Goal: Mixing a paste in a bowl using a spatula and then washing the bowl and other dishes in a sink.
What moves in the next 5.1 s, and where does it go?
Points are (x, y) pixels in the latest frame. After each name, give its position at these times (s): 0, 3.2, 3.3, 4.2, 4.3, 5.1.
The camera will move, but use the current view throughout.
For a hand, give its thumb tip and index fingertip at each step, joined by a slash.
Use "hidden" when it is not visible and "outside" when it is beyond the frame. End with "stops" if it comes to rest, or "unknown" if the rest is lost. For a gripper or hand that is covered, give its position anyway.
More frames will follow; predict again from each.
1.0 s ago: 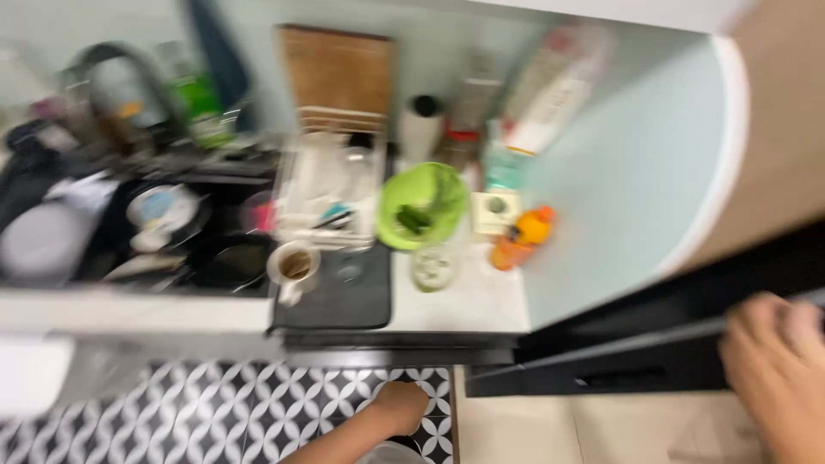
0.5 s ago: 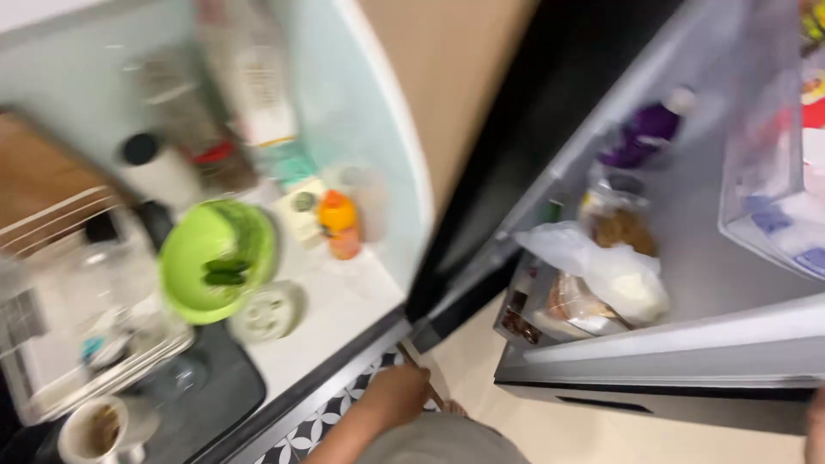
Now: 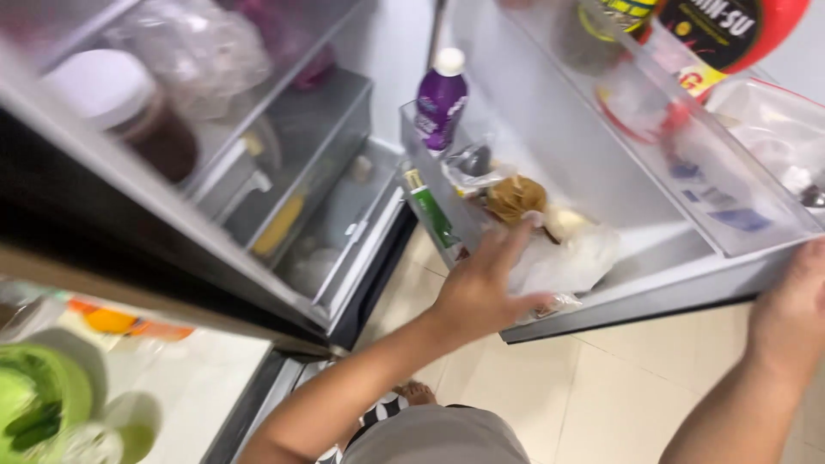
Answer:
refrigerator door: (619, 193) hidden (509, 218) outside outside hidden
clear zip bag of paste with blue seal: hidden (388, 306) (348, 343) outside outside hidden
left hand: (548, 308)/(519, 218) (353, 287)/(360, 269) (310, 331)/(315, 310) outside outside unknown

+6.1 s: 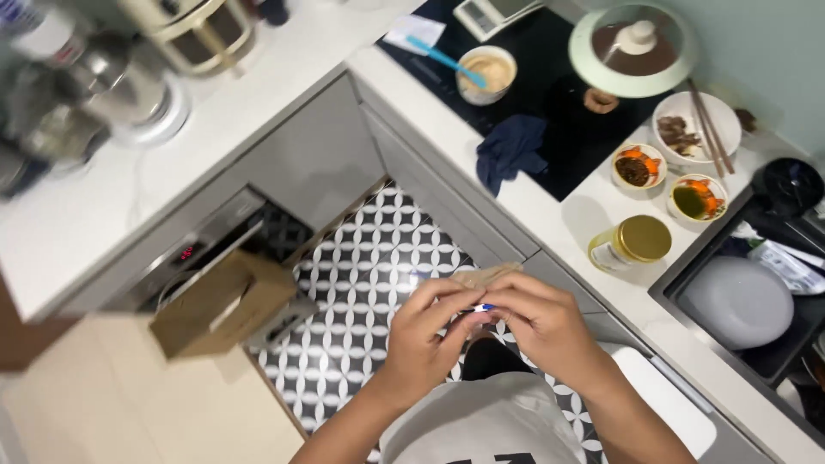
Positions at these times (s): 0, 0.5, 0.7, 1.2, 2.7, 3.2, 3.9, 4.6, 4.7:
clear zip bag of paste with blue seal: (482, 286) (495, 144) (542, 81) (582, 121) (569, 123) (558, 130) (562, 128) (551, 157) (552, 160)
dark blue cloth: (512, 151) (512, 151) (512, 151) (505, 157) (548, 78) stops
left hand: (477, 321)/(470, 288) (491, 154)/(488, 134) (491, 105)/(488, 87) (503, 168)/(516, 170) (541, 112)/(579, 90) (535, 116)/(570, 99) (536, 123)/(569, 105) (533, 140)/(565, 115) (534, 141)/(566, 115)
right hand: (492, 313)/(485, 300) (526, 149)/(511, 129) (586, 102)/(576, 84) (590, 127)/(588, 125) (575, 147)/(593, 130) (559, 154)/(575, 141) (577, 152)/(593, 137) (530, 187)/(542, 182) (538, 192)/(543, 184)

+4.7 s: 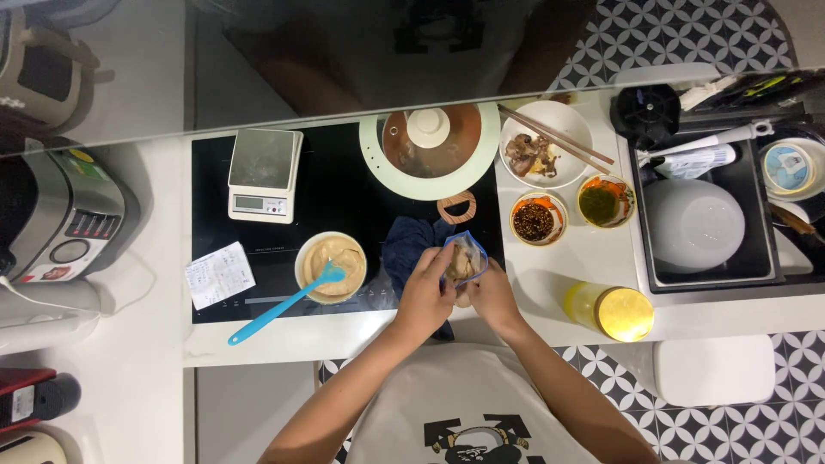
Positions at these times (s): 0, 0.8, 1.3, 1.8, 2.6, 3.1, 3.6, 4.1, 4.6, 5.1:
clear zip bag of paste with blue seal: (464, 264) (466, 274) (466, 270) (465, 264) (463, 263) (455, 255) (421, 239) (432, 234) (428, 223) (431, 222)
dark blue cloth: (411, 245) (411, 245) (411, 245) (415, 254) (399, 243) (399, 243) (399, 243) (403, 260) (408, 288) (408, 288)
left hand: (447, 284)/(451, 243) (444, 294)/(447, 248) (449, 290)/(452, 247) (401, 297)/(411, 260) (424, 287)/(426, 278) (423, 255)/(424, 241) (381, 225)/(386, 220) (414, 299)/(411, 275) (406, 227)/(405, 209) (404, 225)/(402, 218)
right hand: (470, 283)/(466, 272) (494, 286)/(481, 260) (485, 288)/(477, 263) (471, 281)/(470, 255) (453, 313)/(470, 234) (447, 283)/(471, 216) (424, 236)/(432, 190) (431, 248)/(435, 210) (431, 229)/(433, 220) (446, 222)/(455, 205)

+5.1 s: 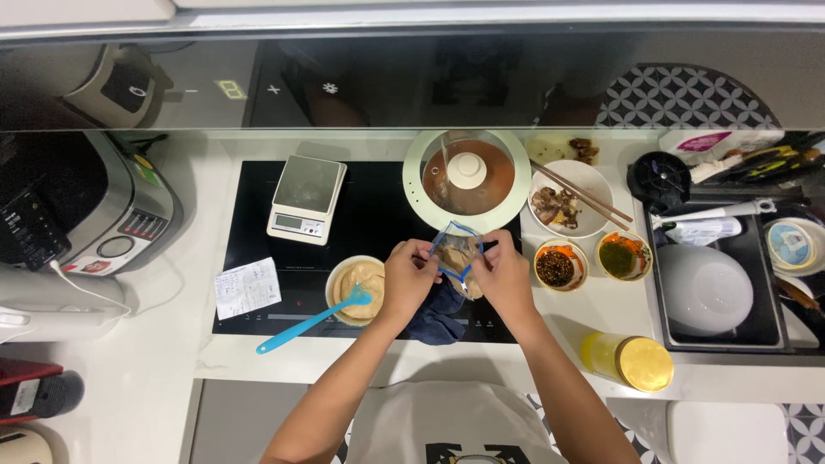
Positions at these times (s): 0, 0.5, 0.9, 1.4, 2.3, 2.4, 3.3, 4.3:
white leaf-patterned bowl of paste: (357, 290) (357, 290) (357, 290) (357, 290) (362, 287) (360, 294) (431, 248) (431, 210)
light blue spatula: (314, 321) (314, 321) (314, 321) (314, 321) (332, 316) (329, 320) (397, 241) (404, 222)
left hand: (436, 256)/(434, 249) (445, 251)/(435, 238) (442, 247)/(439, 228) (431, 244)/(433, 228) (322, 338)/(327, 313) (316, 339)/(322, 314) (369, 264)/(380, 223) (372, 253)/(396, 218)
right hand: (476, 256)/(485, 241) (468, 251)/(483, 239) (471, 248)/(483, 236) (476, 238)/(480, 230) (385, 283)/(387, 277) (386, 285)/(387, 274) (495, 230)/(460, 189) (466, 223)/(475, 168)

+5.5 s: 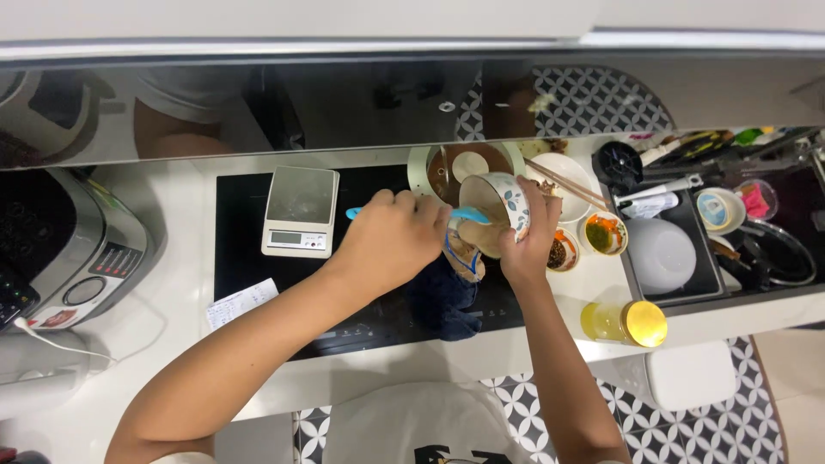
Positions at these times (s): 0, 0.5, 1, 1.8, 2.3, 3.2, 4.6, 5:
white leaf-patterned bowl of paste: (494, 213) (476, 215) (468, 213) (464, 212) (457, 214) (452, 210) (418, 191) (400, 191)
light blue spatula: (454, 214) (446, 212) (444, 214) (423, 218) (426, 220) (407, 231) (330, 235) (332, 251)
left hand: (427, 223)/(427, 212) (446, 209)/(441, 202) (442, 227)/(432, 225) (418, 229)/(412, 233) (429, 231)/(420, 230) (410, 240)/(403, 242) (335, 241)/(353, 236) (325, 253)/(351, 250)
right hand: (502, 222)/(521, 181) (493, 226)/(517, 181) (494, 229)/(517, 179) (491, 236)/(515, 180) (485, 240)/(508, 179) (493, 229)/(513, 175) (496, 158)/(461, 152) (470, 165)/(451, 149)

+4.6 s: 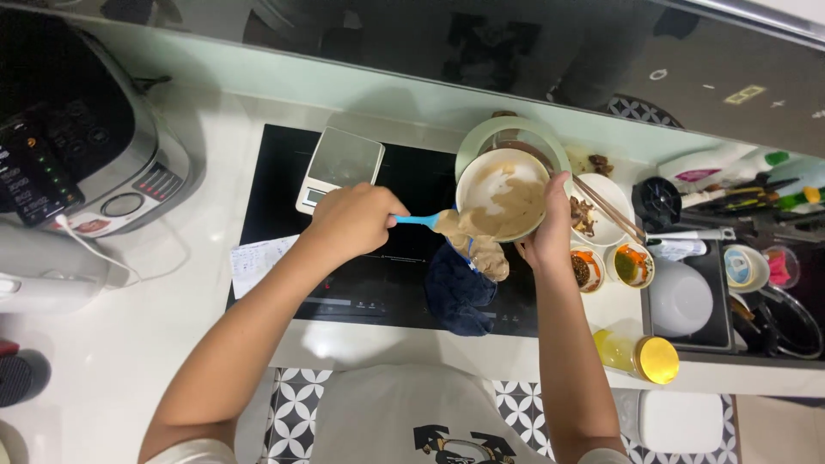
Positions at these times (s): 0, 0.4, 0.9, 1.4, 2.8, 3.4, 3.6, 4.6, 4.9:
clear zip bag of paste with blue seal: (489, 259) (489, 259) (489, 259) (489, 259) (524, 257) (528, 253) (532, 252) (528, 248) (535, 246)
white leaf-patterned bowl of paste: (504, 195) (493, 192) (398, 258) (383, 288) (417, 279) stops
light blue spatula: (418, 220) (430, 248) (372, 259) (360, 271) (576, 287) stops
left hand: (388, 221)/(407, 220) (380, 232)/(405, 234) (327, 254)/(339, 248) (318, 258)/(321, 256) (485, 240)/(489, 227) (487, 224)/(493, 215) (502, 218)/(509, 215) (487, 235)/(510, 221) (488, 222)/(524, 222)
right hand: (571, 176)/(531, 161) (545, 178)/(523, 155) (444, 233)/(408, 240) (402, 262)/(390, 272) (520, 267)/(521, 255) (518, 266)/(527, 250) (511, 268)/(517, 247) (508, 261)/(527, 237) (503, 264)/(520, 249)

